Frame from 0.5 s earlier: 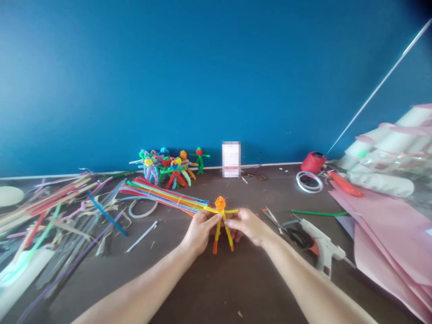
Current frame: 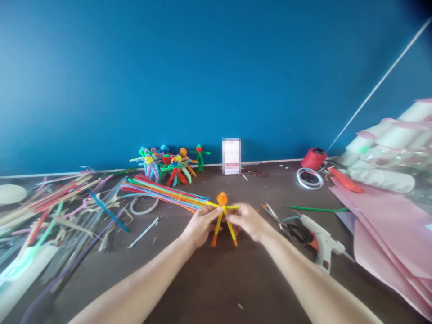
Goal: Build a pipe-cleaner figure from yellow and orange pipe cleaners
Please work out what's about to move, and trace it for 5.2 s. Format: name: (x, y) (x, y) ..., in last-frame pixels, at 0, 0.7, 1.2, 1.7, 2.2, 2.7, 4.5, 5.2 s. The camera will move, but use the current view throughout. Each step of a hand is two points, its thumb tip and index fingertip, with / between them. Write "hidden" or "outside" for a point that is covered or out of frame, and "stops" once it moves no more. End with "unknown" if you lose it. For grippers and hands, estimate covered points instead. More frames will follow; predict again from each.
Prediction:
yellow and orange pipe-cleaner figure: (223, 214) (223, 209) (217, 209) (216, 208) (212, 225) (171, 202) (172, 201) (181, 212)
left hand: (224, 208)/(228, 212) (226, 211)/(229, 208) (221, 208)/(226, 215) (220, 213)/(224, 205) (218, 224)/(220, 224) (175, 199)/(180, 200) (180, 196)/(181, 199) (191, 207)/(190, 208)
right hand: (223, 217)/(225, 218) (224, 215)/(223, 216) (221, 213)/(219, 215) (233, 198)/(225, 211) (237, 220)/(237, 220) (205, 211)/(206, 208) unknown

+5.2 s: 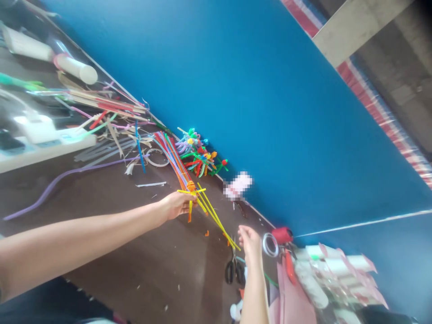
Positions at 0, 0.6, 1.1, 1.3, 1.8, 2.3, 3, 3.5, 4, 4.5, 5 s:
yellow and orange pipe-cleaner figure: (192, 196) (192, 201) (193, 206) (194, 207) (198, 209) (204, 230) (192, 238) (186, 246) (189, 246) (194, 244) (194, 234)
yellow pipe cleaner: (216, 214) (214, 211) (223, 203) (234, 201) (236, 200) (242, 198) (250, 225) (236, 224) (228, 219) (214, 184) (208, 195)
white hot glue gun: (238, 308) (238, 308) (238, 308) (238, 308) (238, 308) (238, 308) (238, 308) (238, 308) (238, 308) (246, 312) (246, 291)
left hand: (199, 198)/(197, 197) (196, 203)/(195, 203) (195, 211)/(197, 208) (196, 211)/(198, 209) (196, 233)/(195, 235) (214, 221)/(218, 220) (215, 233)/(211, 234) (210, 247)/(208, 247) (212, 244)/(208, 240) (213, 236)/(208, 234) (212, 222)/(208, 220)
right hand: (240, 227)/(238, 228) (234, 233)/(231, 235) (230, 228)/(228, 231) (223, 223)/(219, 225) (214, 220)/(213, 225) (226, 219)/(221, 223) (233, 224)/(226, 226) (226, 226)/(218, 236) (229, 225)/(216, 223) (255, 268)/(255, 278) (248, 299)/(256, 296)

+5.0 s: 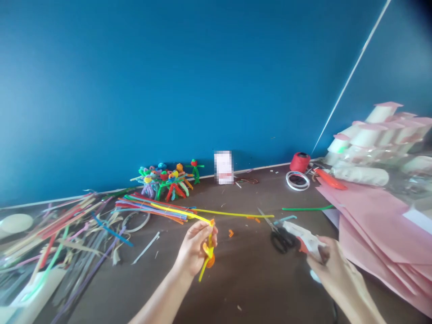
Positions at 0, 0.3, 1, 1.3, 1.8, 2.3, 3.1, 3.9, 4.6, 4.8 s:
yellow and orange pipe-cleaner figure: (209, 253) (209, 254) (209, 256) (206, 256) (211, 259) (209, 244) (205, 244) (203, 246) stops
yellow pipe cleaner: (182, 212) (187, 211) (188, 212) (187, 212) (169, 195) (192, 189) (191, 200) stops
white hot glue gun: (307, 241) (267, 230) (251, 228) (262, 225) (303, 215) (304, 222) stops
left hand: (212, 228)/(209, 229) (213, 228)/(210, 229) (216, 229)/(213, 231) (216, 230)/(215, 234) (222, 236)/(224, 236) (221, 226)/(223, 227) (218, 228)/(220, 230) stops
right hand: (311, 249)/(316, 239) (277, 252)/(278, 238) (262, 249)/(260, 236) (274, 246)/(273, 232) (296, 216)/(296, 212) (220, 222)/(218, 221) (221, 223)/(221, 223) (224, 223)/(220, 227) (226, 226)/(219, 227) (226, 227)/(219, 230)

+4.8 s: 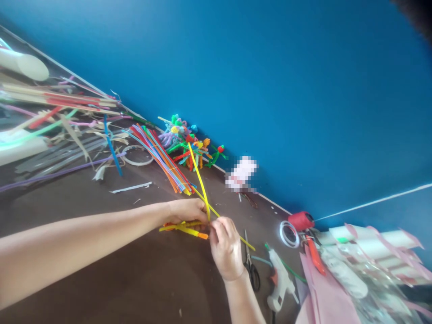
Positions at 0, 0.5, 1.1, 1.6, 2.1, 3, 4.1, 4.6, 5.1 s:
yellow and orange pipe-cleaner figure: (182, 228) (180, 228) (178, 229) (176, 231) (195, 245) (194, 236) (192, 236) (196, 241) (191, 233)
yellow pipe cleaner: (201, 182) (200, 182) (198, 183) (198, 186) (217, 174) (208, 166) (189, 168) (188, 166) (207, 178)
left hand: (207, 225)/(208, 227) (206, 227)/(209, 230) (205, 228)/(203, 229) (203, 231)/(205, 232) (202, 230)/(200, 237) (206, 227)/(207, 230) (203, 228)/(204, 230) (204, 228)/(204, 233) (206, 225)/(205, 233)
right hand: (216, 229)/(209, 226) (217, 229)/(208, 226) (214, 231)/(208, 228) (212, 233)/(207, 234) (211, 237)/(208, 239) (214, 230)/(211, 230) (212, 233)/(208, 234) (211, 235)/(210, 237) (214, 228)/(211, 228)

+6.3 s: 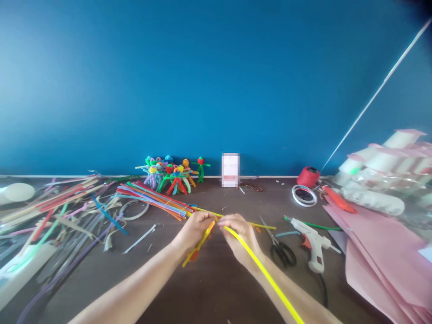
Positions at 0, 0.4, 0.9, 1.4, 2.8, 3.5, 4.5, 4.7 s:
yellow and orange pipe-cleaner figure: (200, 242) (198, 243) (208, 251) (199, 248) (207, 248) (208, 258) (199, 256) (196, 255)
yellow pipe cleaner: (262, 267) (271, 215) (252, 194) (276, 276) (286, 222) (263, 214) (277, 221) (268, 217)
left hand: (216, 221)/(216, 225) (218, 219)/(216, 221) (216, 237)/(219, 242) (215, 227)/(218, 231) (225, 227)/(220, 235) (222, 239)/(221, 247) (222, 228)/(221, 234) (224, 236)/(221, 242)
right hand: (223, 226)/(216, 226) (227, 219)/(224, 220) (225, 226)/(225, 225) (226, 233)/(220, 237) (224, 229)/(229, 232) (222, 233)/(226, 238) (227, 227)/(228, 229) (227, 232)/(227, 233)

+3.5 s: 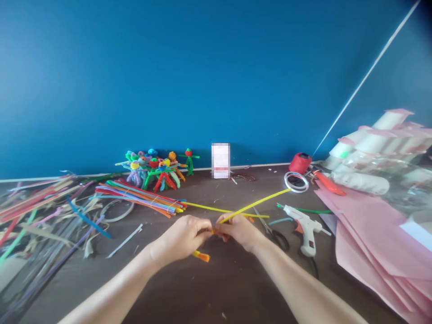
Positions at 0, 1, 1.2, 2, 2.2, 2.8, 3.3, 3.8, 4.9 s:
yellow and orange pipe-cleaner figure: (198, 255) (188, 254) (186, 253) (191, 256) (190, 255) (200, 260) (192, 258) (188, 253) (192, 252)
yellow pipe cleaner: (255, 204) (269, 211) (260, 207) (274, 214) (257, 210) (258, 199) (278, 224) (249, 214) (263, 214)
left hand: (213, 234)/(213, 242) (212, 223)/(212, 229) (214, 231)/(212, 237) (213, 222)/(212, 229) (211, 222)/(213, 227) (210, 236)/(211, 241) (212, 222)/(212, 227) (208, 223)/(210, 227) (212, 219)/(212, 227)
right hand: (213, 227)/(218, 232) (218, 221)/(219, 223) (218, 226)/(218, 228) (220, 222)/(217, 223) (220, 221)/(219, 222) (217, 228)/(214, 230) (216, 224)/(211, 226) (217, 220)/(219, 223) (218, 221)/(216, 224)

